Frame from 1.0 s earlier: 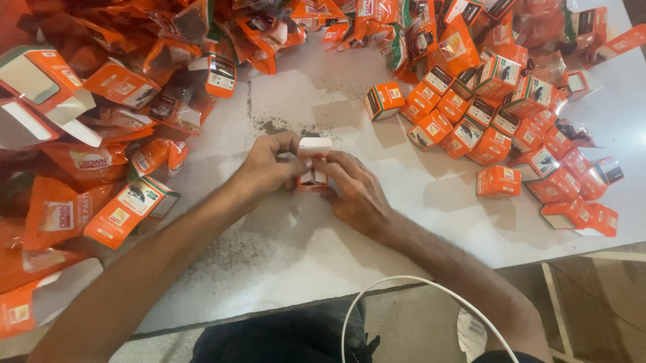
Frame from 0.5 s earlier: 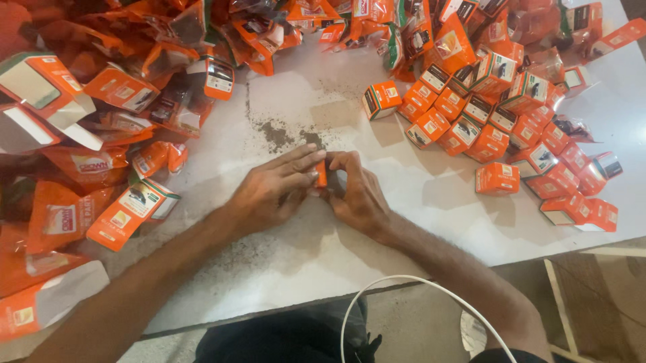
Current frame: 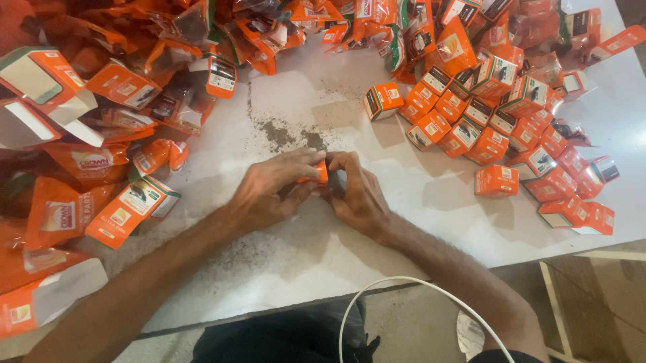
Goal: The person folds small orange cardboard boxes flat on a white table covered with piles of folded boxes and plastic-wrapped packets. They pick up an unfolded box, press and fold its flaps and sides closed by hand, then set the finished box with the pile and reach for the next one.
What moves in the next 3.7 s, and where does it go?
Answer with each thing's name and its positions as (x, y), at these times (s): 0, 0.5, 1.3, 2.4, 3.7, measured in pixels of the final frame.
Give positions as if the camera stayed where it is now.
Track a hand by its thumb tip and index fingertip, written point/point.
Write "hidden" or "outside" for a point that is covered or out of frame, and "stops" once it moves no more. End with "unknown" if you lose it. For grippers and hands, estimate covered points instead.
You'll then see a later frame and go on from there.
small orange cardboard box: (317, 173) (308, 154) (419, 81) stops
orange plastic packet with label: hidden hidden hidden (307, 90) (330, 112)
left hand: (311, 189)/(314, 176) (296, 192)/(309, 170) (264, 82)/(248, 41) (265, 101)/(271, 84) (305, 186)/(317, 168)
right hand: (319, 190)/(335, 166) (312, 171)/(318, 125) (384, 110)/(402, 73) (322, 161)/(330, 118) (313, 194)/(312, 155)

